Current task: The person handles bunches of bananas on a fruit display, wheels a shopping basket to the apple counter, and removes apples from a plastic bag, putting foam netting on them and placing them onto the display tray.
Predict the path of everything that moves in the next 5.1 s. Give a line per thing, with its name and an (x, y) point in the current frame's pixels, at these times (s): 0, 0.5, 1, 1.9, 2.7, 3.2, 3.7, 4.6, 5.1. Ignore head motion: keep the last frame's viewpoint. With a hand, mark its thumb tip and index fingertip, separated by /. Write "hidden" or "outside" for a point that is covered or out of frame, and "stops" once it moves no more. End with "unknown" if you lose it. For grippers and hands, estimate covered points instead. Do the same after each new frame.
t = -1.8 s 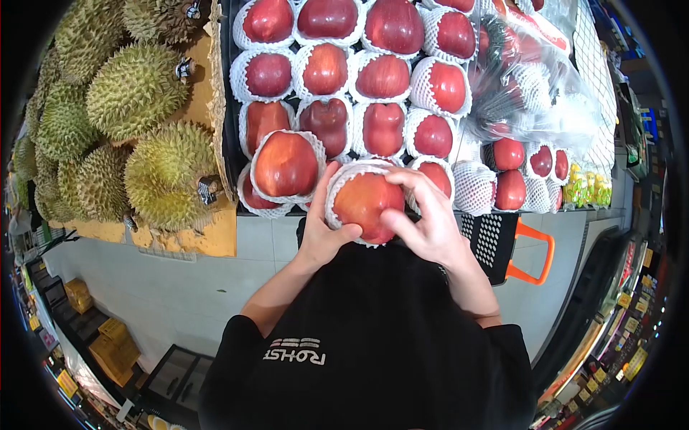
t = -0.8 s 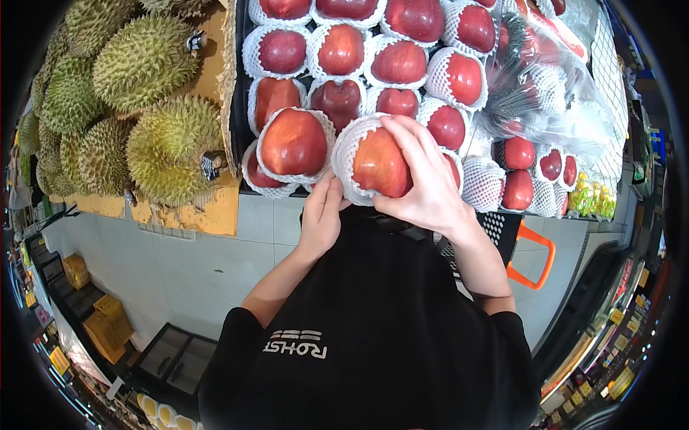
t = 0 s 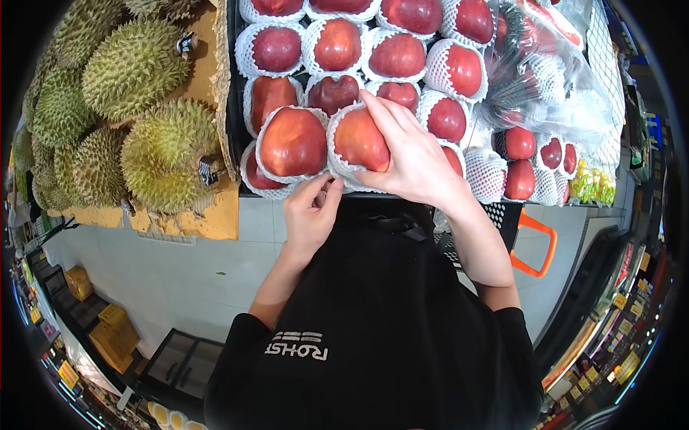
left hand: (339, 182)/(332, 176) (334, 178)/(330, 171) (314, 182)/(314, 170) (324, 184)/(326, 189) (391, 214)/(396, 211) (487, 179)/(484, 180) (566, 150)/(572, 137) (590, 68)/(577, 45) (580, 60)/(578, 45)
right hand: (365, 169)/(369, 90) (367, 170)/(370, 93) (357, 176)/(365, 101) (369, 175)/(370, 93) (448, 187)/(455, 156) (593, 176)/(589, 164) (564, 119)/(563, 104) (577, 66)/(582, 62) (562, 58)/(580, 58)

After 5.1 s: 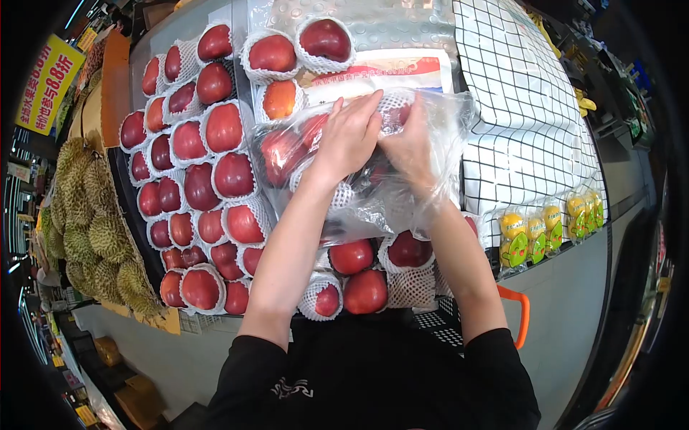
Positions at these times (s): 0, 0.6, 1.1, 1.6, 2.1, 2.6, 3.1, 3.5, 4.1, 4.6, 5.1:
dark red apple in white foam net: (396, 113) (449, 145) (460, 256) (298, 317) (262, 336) (242, 313) (237, 290) (237, 286) (235, 285) stops
left hand: (377, 115)/(377, 92) (379, 108)/(376, 95) (365, 105)/(373, 88) (247, 337)/(275, 280) (230, 346)/(244, 309) (209, 329)/(213, 304) (200, 293)/(191, 272) (197, 287)/(191, 270) (197, 286)/(190, 267) (220, 313)/(213, 298) (306, 309)/(304, 287)
right hand: (370, 127)/(419, 94) (481, 151)/(456, 130) (430, 314)/(511, 232) (299, 351)/(276, 304) (259, 362)/(234, 323) (237, 338)/(212, 298) (231, 315)/(208, 274) (230, 311)/(206, 268) (220, 314)/(210, 266) (231, 316)/(225, 287) (399, 298)/(396, 284)

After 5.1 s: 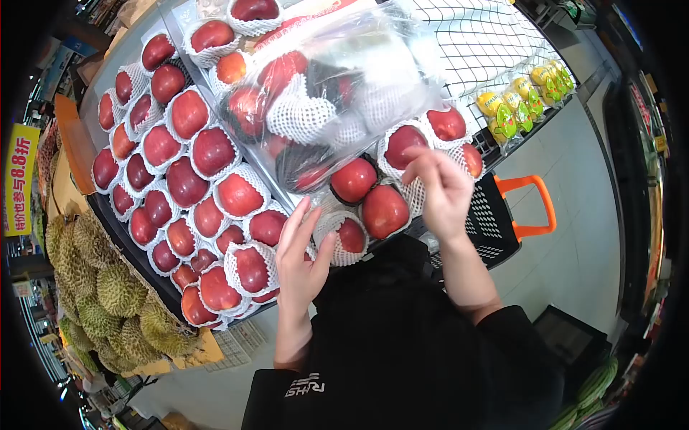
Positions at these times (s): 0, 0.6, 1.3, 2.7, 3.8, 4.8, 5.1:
bright red apple in white foam net: hidden hidden (377, 104) (383, 211) (321, 303) (242, 316) (239, 316)
left hand: (331, 236)/(318, 210) (381, 159)/(364, 129) (367, 154)/(353, 128) (387, 247)/(356, 169) (277, 279)/(285, 278) (233, 349)/(234, 278) (211, 335)/(236, 286)
right hand: (416, 163)/(406, 153) (380, 110)/(378, 71) (361, 113)/(363, 80) (386, 262)/(421, 158) (341, 330)/(319, 261) (262, 343)/(233, 269) (263, 351)/(244, 276)

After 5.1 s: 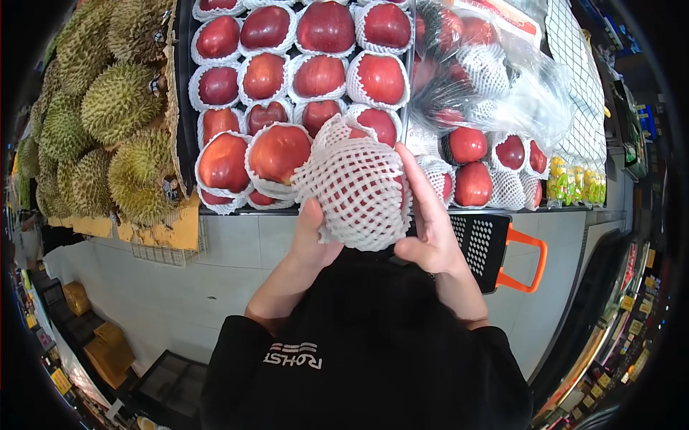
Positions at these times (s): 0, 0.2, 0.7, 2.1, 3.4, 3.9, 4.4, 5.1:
bright red apple in white foam net: (357, 193) (386, 208) (428, 217) (209, 59) outside outside (232, 4) (226, 0)
left hand: (294, 200)/(347, 159) (338, 216)/(370, 173) (414, 247)/(394, 187) (184, 61)/(197, 37) (216, 7)/outside (217, 22)/outside (223, 37)/outside (229, 34)/outside
right hand: (383, 254)/(399, 150) (397, 253)/(419, 156) (419, 266)/(447, 172) (207, 96)/(247, 28) (211, 26)/outside (229, 27)/outside (226, 53)/(233, 15) (235, 24)/outside

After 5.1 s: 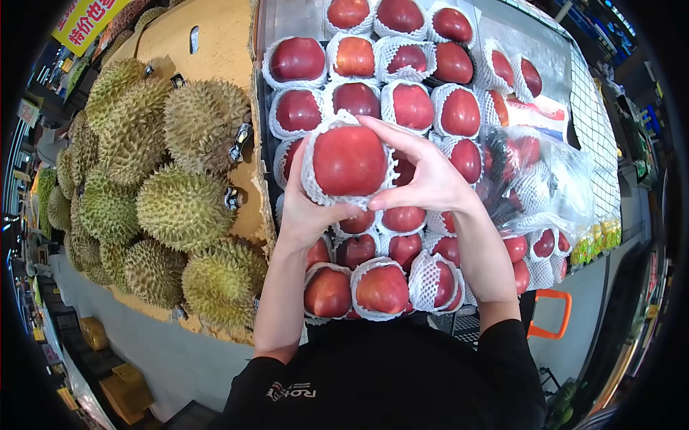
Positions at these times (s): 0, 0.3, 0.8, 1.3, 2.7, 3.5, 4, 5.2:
bright red apple in white foam net: (348, 161) (354, 146) (321, 47) outside (294, 13) stops
red apple in black foam net: hidden hidden hidden hidden hidden hidden (577, 219) (559, 184)
left hand: (362, 211)/(320, 132) (369, 192)/(324, 112) (280, 23)/(304, 22) (278, 1)/outside (313, 35)/(300, 29) (401, 279)/(399, 251) (395, 294)/(400, 275) (532, 232)/(539, 200)
right hand: (373, 207)/(363, 119) (371, 182)/(364, 96) (332, 74)/(330, 10) (292, 17)/outside (314, 43)/(313, 8) (394, 307)/(402, 289) (426, 322)/(431, 308) (542, 206)/(555, 166)

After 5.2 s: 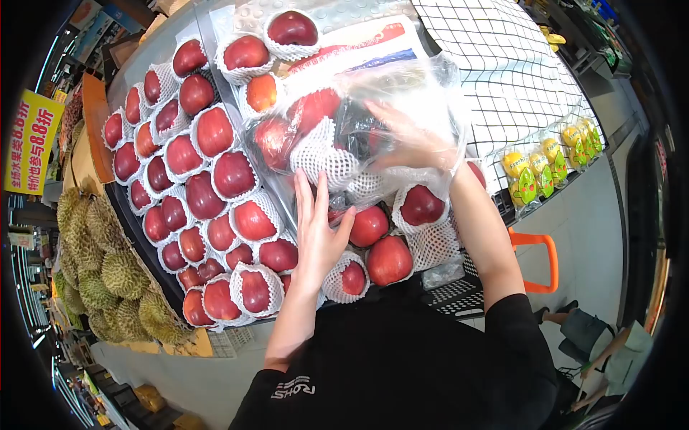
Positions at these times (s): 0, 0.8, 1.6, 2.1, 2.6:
red apple in black foam net: (363, 129) (357, 122) (503, 185) (289, 317) (211, 329)
clear plastic bag: (350, 134) (353, 133) (361, 145) (348, 149) (348, 149)
left hand: (347, 210)/(320, 171) (351, 205)/(321, 170) (346, 213)/(318, 178) (287, 320)/(310, 258) (271, 335)/(236, 272)
right hand: (378, 163)/(369, 104) (362, 148)/(358, 94) (525, 194)/(510, 156) (331, 331)/(341, 241) (270, 356)/(266, 283)

